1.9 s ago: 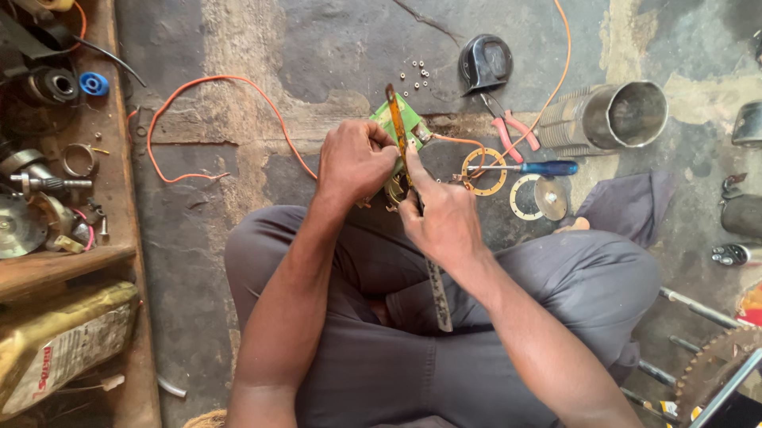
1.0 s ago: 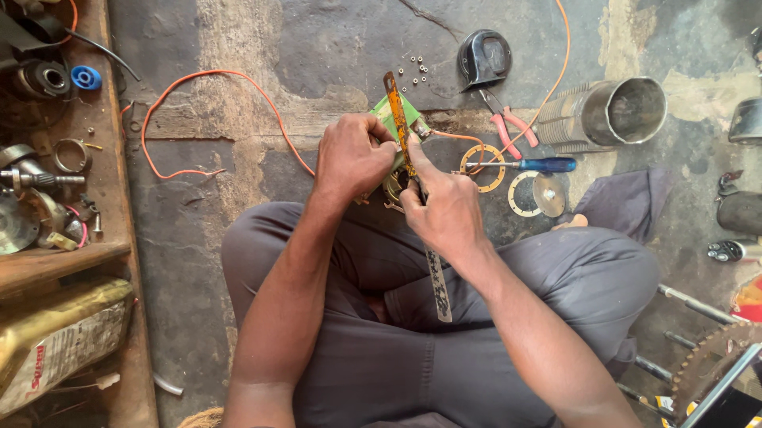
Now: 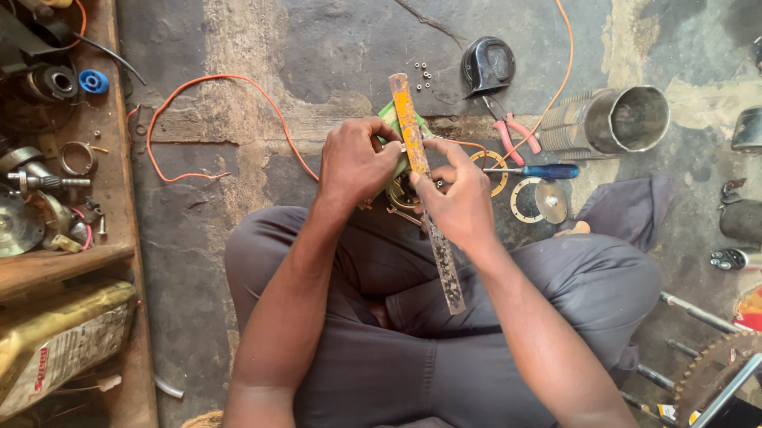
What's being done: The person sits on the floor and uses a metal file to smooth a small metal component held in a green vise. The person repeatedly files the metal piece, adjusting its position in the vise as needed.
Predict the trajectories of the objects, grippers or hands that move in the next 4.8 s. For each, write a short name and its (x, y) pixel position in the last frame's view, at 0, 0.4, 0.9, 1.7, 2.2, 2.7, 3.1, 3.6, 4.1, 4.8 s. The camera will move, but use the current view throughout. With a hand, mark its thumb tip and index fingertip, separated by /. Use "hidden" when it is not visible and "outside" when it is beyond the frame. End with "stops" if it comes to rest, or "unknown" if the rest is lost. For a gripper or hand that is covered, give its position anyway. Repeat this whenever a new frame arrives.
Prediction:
yellow and black hacksaw blade: (427, 195) (456, 223) (472, 216) (460, 245) (451, 248) (446, 245) (444, 245) (457, 245) (478, 176) (420, 223)
small metal contact strip: (402, 147) (405, 160) (410, 148) (391, 116) (402, 146) (400, 148) (400, 147) (402, 147) stops
left hand: (394, 145)/(391, 140) (393, 148)/(394, 139) (404, 136)/(401, 120) (402, 122)/(395, 109) (400, 124)/(406, 103) (398, 122)/(406, 107) (398, 123)/(405, 108) (401, 125)/(402, 110) (405, 126)/(400, 110) (405, 129)/(398, 115)
right hand: (416, 179)/(427, 144) (432, 177)/(442, 137) (449, 161)/(437, 152) (435, 181)/(436, 126) (420, 182)/(429, 127) (414, 178)/(416, 125) (413, 179)/(414, 126) (427, 171)/(437, 119) (499, 129)/(496, 117) (413, 273)/(413, 268)

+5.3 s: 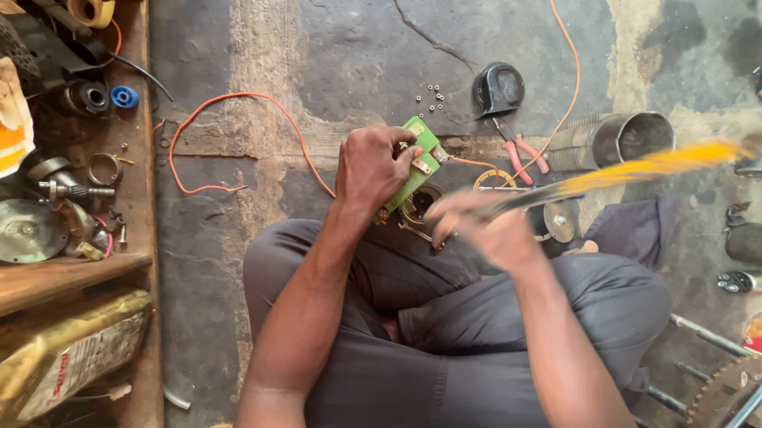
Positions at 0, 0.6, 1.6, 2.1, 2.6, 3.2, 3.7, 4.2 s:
yellow and black hacksaw blade: (583, 184) (575, 216) (538, 243) (533, 255) (535, 257) (532, 260) (541, 247) (544, 243)
left hand: (418, 148)/(411, 133) (411, 155)/(401, 152) (410, 160)/(405, 154) (409, 156)/(408, 150) stops
right hand: (445, 224)/(435, 216) (449, 171)/(454, 159) (433, 166)/(440, 149) (429, 173)/(437, 152) stops

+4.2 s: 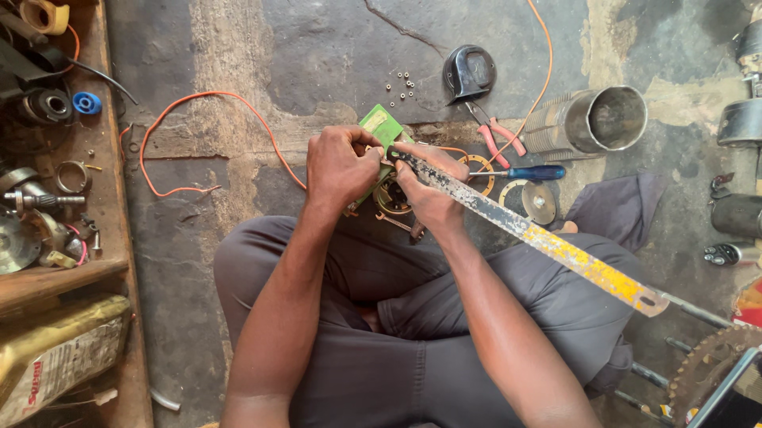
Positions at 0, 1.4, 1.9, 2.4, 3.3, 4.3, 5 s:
yellow and black hacksaw blade: (519, 227) (519, 225) (509, 217) (504, 222) (500, 218) (500, 227) (505, 219)

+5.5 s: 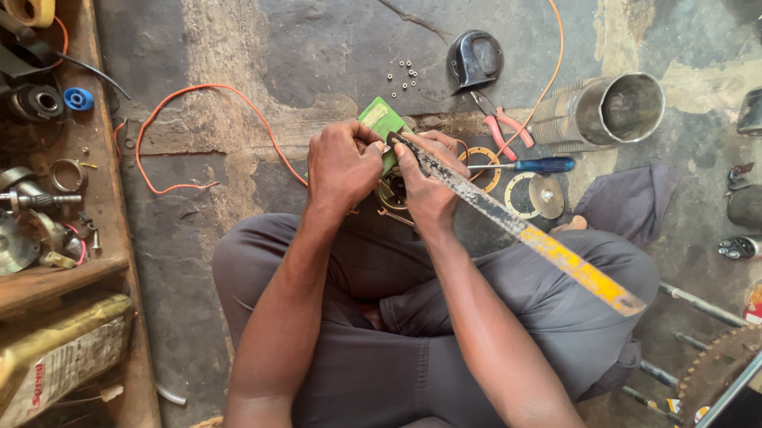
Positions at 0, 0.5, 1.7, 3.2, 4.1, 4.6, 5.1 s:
yellow and black hacksaw blade: (511, 222) (511, 225) (516, 230) (513, 227) (518, 224) (523, 217) (496, 247)
right hand: (399, 151)/(407, 137) (400, 150)/(408, 136) (399, 151)/(405, 137) (399, 150)/(408, 136) (398, 153)/(406, 139) (413, 145)/(425, 128) (403, 149)/(409, 144)

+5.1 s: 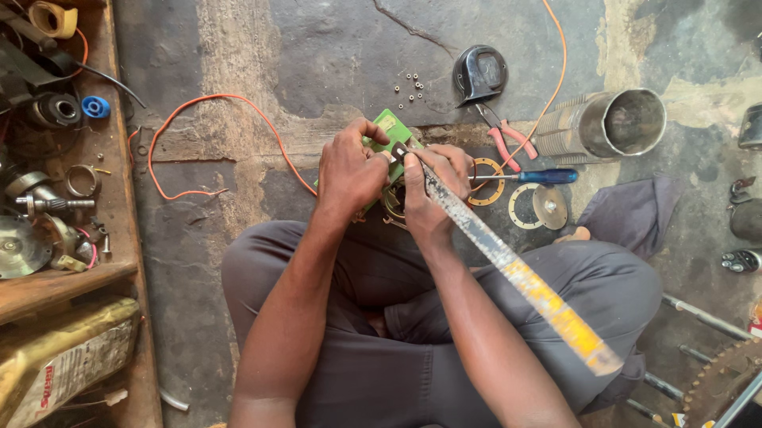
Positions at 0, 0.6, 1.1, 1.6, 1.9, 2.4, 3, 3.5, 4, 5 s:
yellow and black hacksaw blade: (500, 254) (487, 260) (467, 268) (467, 268) (458, 269) (456, 273) (453, 275) (478, 268) (470, 273) (461, 263)
left hand: (379, 155)/(380, 142) (379, 156)/(380, 141) (380, 156)/(381, 143) (381, 154)/(381, 143) (383, 154)/(375, 135) (381, 152)/(362, 122) stops
right hand: (410, 157)/(415, 152) (408, 158)/(413, 168) (405, 159)/(410, 166) (404, 159)/(410, 167) (402, 157)/(409, 167) (403, 158)/(408, 169) (405, 160)/(410, 169) (410, 161)/(415, 171) (408, 162)/(413, 172) (401, 154)/(409, 167)

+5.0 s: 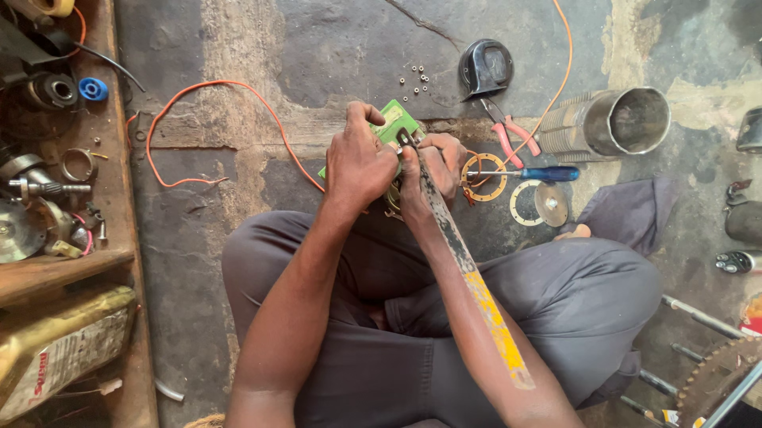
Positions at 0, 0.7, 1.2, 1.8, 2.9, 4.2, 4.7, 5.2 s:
yellow and black hacksaw blade: (464, 258) (459, 260) (468, 261) (476, 258) (481, 254) (478, 259) (467, 260) (471, 262)
left hand: (384, 145)/(371, 117) (382, 147)/(373, 117) (385, 146)/(372, 119) (387, 147)/(373, 120) (385, 144)/(374, 119) (389, 145)/(374, 120) (385, 144)/(373, 119) (395, 145)/(399, 123)
right hand: (406, 148)/(414, 160) (404, 148)/(414, 160) (409, 150)/(414, 164) (412, 152)/(418, 166) (410, 150)/(414, 157) (427, 152)/(421, 162) (412, 155)/(411, 165) (407, 157)/(407, 160)

